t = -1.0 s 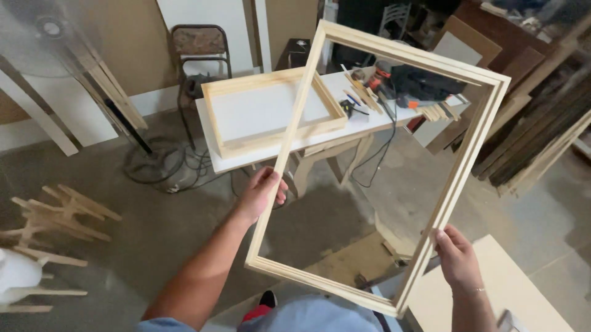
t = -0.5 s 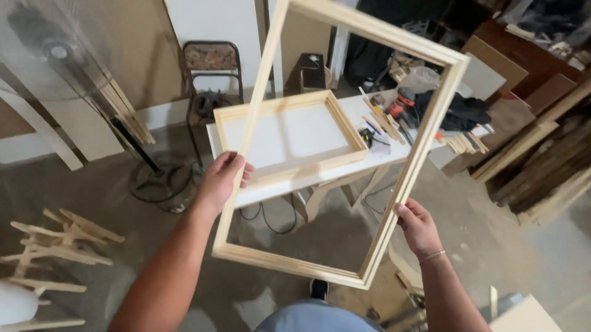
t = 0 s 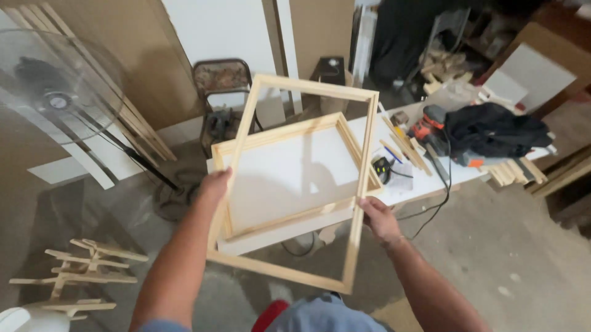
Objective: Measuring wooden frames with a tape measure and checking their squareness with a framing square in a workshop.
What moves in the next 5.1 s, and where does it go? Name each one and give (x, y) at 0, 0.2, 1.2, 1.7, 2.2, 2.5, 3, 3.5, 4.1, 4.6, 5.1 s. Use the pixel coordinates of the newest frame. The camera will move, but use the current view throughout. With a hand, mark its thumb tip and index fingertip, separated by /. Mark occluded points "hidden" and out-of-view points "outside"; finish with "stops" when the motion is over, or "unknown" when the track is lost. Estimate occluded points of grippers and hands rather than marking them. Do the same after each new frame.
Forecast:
light wooden rectangular frames held as one bunch: (297, 177) (291, 167) (281, 160) (285, 163) (285, 158) (285, 155) (289, 159) stops
left hand: (232, 169)/(229, 175) (238, 143)/(232, 149) (269, 131)/(266, 125) (270, 136)/(266, 133) (264, 130)/(259, 117) (201, 178)/(205, 184) (236, 234)/(217, 225) (237, 231)/(221, 223) (215, 237)/(212, 232) (214, 173)/(212, 176) (214, 165)/(212, 169)
right hand: (360, 203)/(361, 208) (336, 208)/(337, 210) (288, 201)/(291, 206) (288, 203)/(292, 213) (337, 201)/(338, 207) (402, 192)/(396, 186) (388, 188)/(387, 187) (377, 173)/(380, 176) (380, 177)/(379, 173) (359, 139)/(362, 142) (353, 133)/(359, 139)

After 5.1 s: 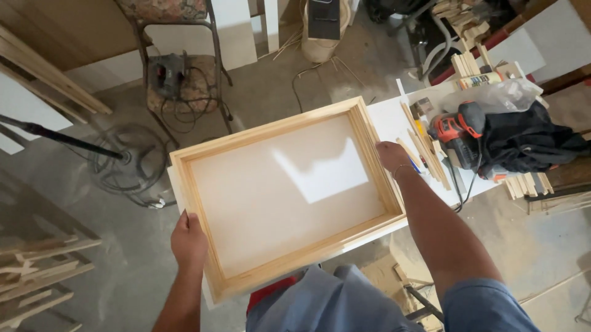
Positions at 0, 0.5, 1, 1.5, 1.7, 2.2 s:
right hand: (375, 142)/(377, 145) (385, 145)/(388, 142) (403, 266)/(425, 254) outside outside outside

